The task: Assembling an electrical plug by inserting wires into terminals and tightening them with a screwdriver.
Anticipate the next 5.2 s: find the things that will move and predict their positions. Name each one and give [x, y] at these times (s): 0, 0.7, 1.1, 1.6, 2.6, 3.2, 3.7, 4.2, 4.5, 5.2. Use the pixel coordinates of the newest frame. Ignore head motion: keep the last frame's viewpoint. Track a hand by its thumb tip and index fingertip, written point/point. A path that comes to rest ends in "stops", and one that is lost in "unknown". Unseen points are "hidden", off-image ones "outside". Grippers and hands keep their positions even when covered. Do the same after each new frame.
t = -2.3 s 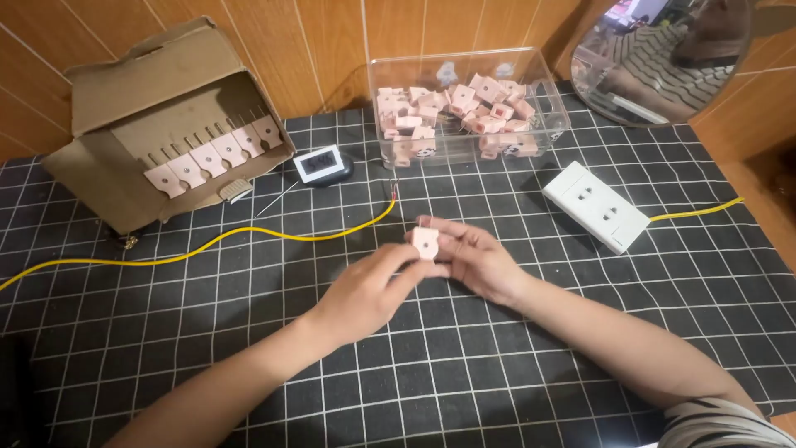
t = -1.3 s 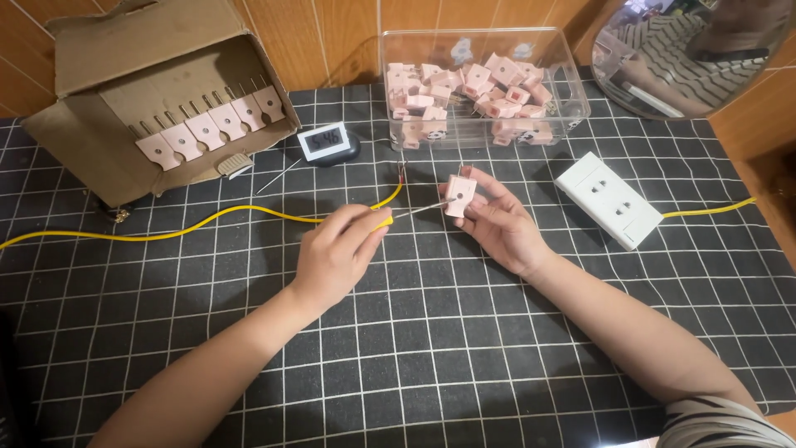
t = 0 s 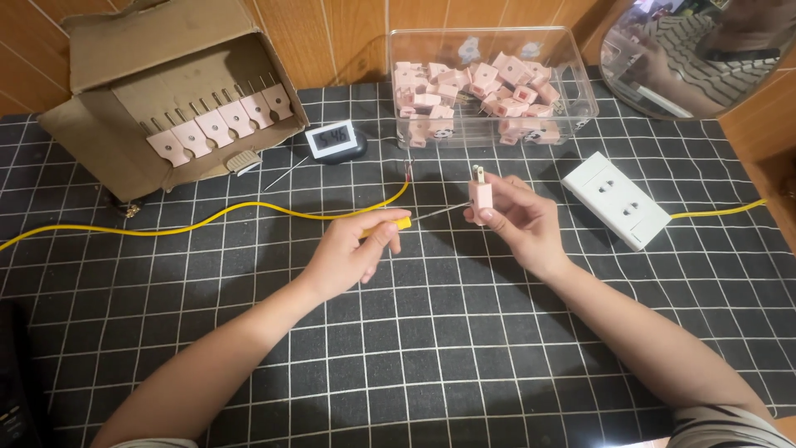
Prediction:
pink plug body shell: [480, 199] [477, 200] [471, 204] stops
left hand: [389, 226]/[405, 211] [395, 228]/[400, 198] [392, 224]/[399, 209] [391, 224]/[394, 189] [384, 216]/[395, 215] [390, 215]/[392, 188] [377, 207]/[389, 208] [398, 229]/[396, 202] [385, 213]/[394, 213] [380, 211]/[390, 208]
right hand: [472, 216]/[478, 175] [475, 213]/[476, 176] [471, 215]/[473, 178] [471, 211]/[470, 178] [467, 212]/[468, 179] [470, 212]/[468, 179] [466, 215]/[465, 182] stops

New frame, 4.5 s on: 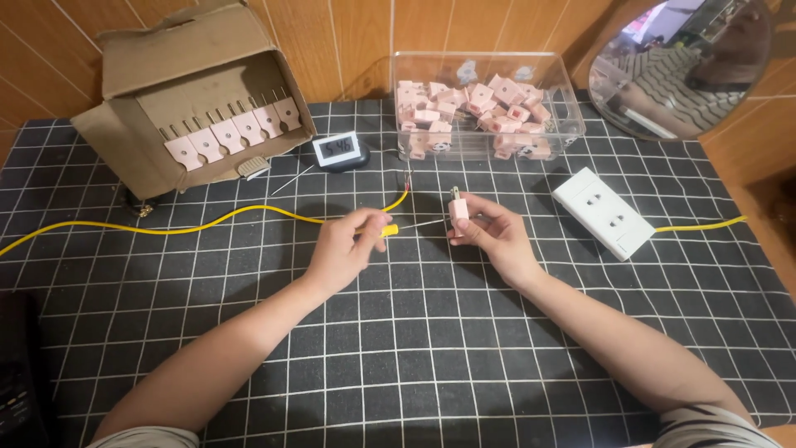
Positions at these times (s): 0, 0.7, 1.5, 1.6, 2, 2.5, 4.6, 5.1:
yellow-handled screwdriver: [392, 230] [391, 228] [380, 223] [381, 223] [377, 215] [373, 204] hidden hidden
pink plug body shell: [459, 214] [458, 213] [455, 215] [459, 204] [474, 195] [459, 200] [470, 206] [463, 202]
left hand: [382, 219]/[391, 220] [378, 218]/[387, 215] [366, 213]/[377, 217] [368, 212]/[377, 217] [363, 208]/[372, 211] [373, 212]/[376, 210] unknown
right hand: [459, 222]/[458, 193] [459, 220]/[456, 195] [455, 228]/[452, 198] [461, 217]/[458, 186] [489, 196]/[482, 172] [465, 212]/[462, 204] [428, 264]/[418, 239] [454, 225]/[450, 204]

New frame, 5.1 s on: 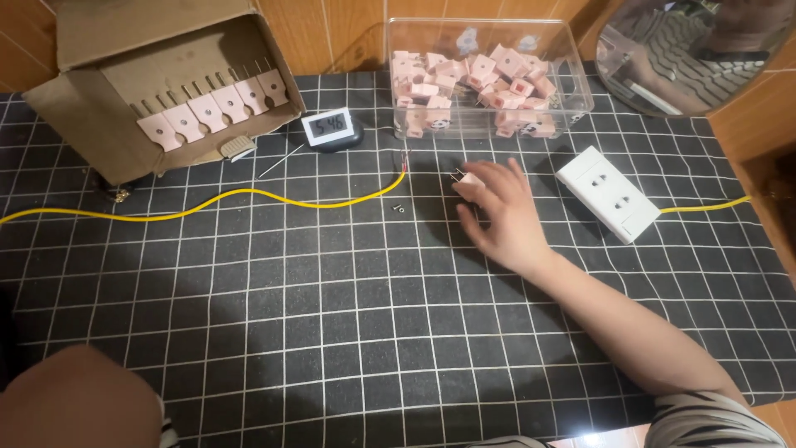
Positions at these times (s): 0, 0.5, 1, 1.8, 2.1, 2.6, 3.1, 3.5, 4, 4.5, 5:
pink plug body shell: [469, 185] [472, 188] [473, 187] [469, 193] [468, 190] [484, 174] stops
pink plug cover shell: hidden hidden [469, 185] [445, 224] [445, 224] [445, 224] [445, 224] [442, 224] [446, 241] stops
metal plug prong: hidden hidden [450, 181] [452, 180] [442, 201] [442, 201] [442, 201] [442, 208] [442, 217] [452, 209] [454, 205]
metal plug prong: hidden hidden [451, 175] [453, 188] [493, 242] stops
right hand: [458, 209]/[454, 187] [466, 201]/[475, 177] [484, 184]/[464, 173] [469, 204]/[479, 182] [478, 196]/[477, 189] [494, 178]/[494, 165] [447, 224]/[443, 214] [448, 223]/[448, 218] [449, 235]/[447, 229] [456, 218]/[453, 209] [461, 210]/[456, 197]

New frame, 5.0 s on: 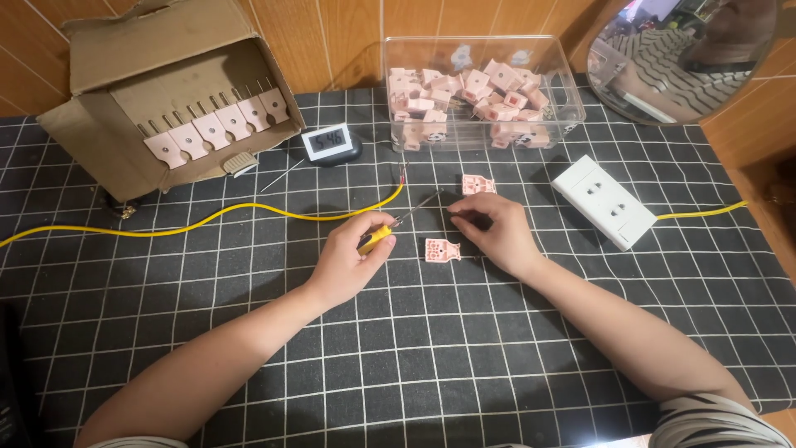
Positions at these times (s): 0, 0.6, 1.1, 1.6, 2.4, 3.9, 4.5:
metal plug prong: [449, 214] [469, 192] [467, 202] [460, 209] [460, 210] [460, 211] [449, 210]
left hand: [393, 239]/[392, 220] [385, 232]/[393, 208] [386, 232]/[393, 216] [381, 232]/[392, 218] [385, 227]/[387, 211] [383, 224]/[387, 213] [375, 215]/[384, 216]
right hand: [456, 219]/[450, 207] [470, 193]/[464, 188] [468, 200]/[462, 192] [461, 208]/[457, 201] [460, 209]/[458, 204] [459, 210]/[458, 205] [489, 250]/[485, 236]

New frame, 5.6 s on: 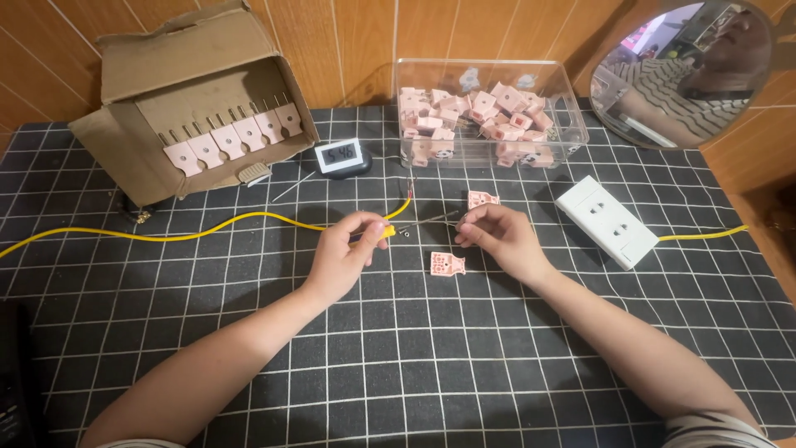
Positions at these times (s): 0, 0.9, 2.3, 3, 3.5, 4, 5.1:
left hand: [381, 225]/[389, 225] [397, 247]/[401, 229] stops

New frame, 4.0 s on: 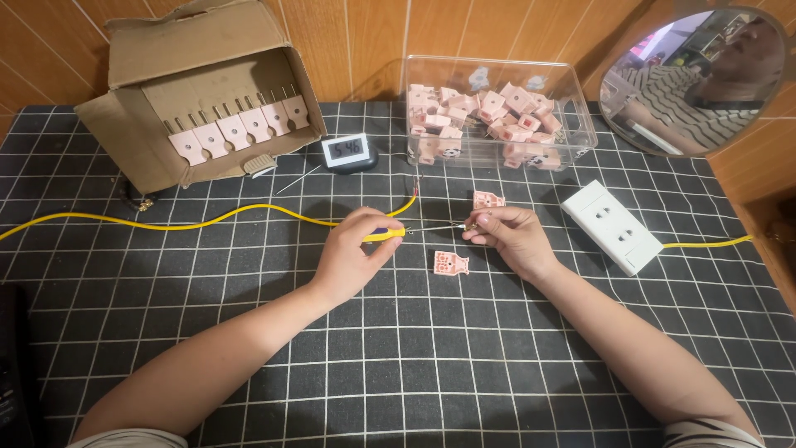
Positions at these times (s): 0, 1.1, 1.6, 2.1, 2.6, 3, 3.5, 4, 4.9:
yellow-handled screwdriver: [398, 233] [399, 233] [398, 232] [400, 230] [403, 236] [413, 251] [406, 234] stops
metal plug prong: [473, 224] [470, 223] [471, 223] [476, 223] [472, 226] [461, 247] [475, 225] stops
left hand: [398, 242]/[401, 225] [398, 242]/[401, 225] [398, 242]/[400, 225] [398, 236]/[403, 223] [402, 241]/[408, 232] [407, 246]/[415, 242] [402, 239]/[409, 223] [401, 240]/[407, 234] [401, 240]/[407, 224]
right hand: [479, 217]/[472, 212] [473, 224]/[471, 222] [474, 222]/[467, 215] [482, 220]/[475, 215] [478, 223]/[472, 217] [463, 241]/[463, 237] [483, 218]/[478, 215] [481, 220]/[476, 216] [478, 224]/[476, 222]

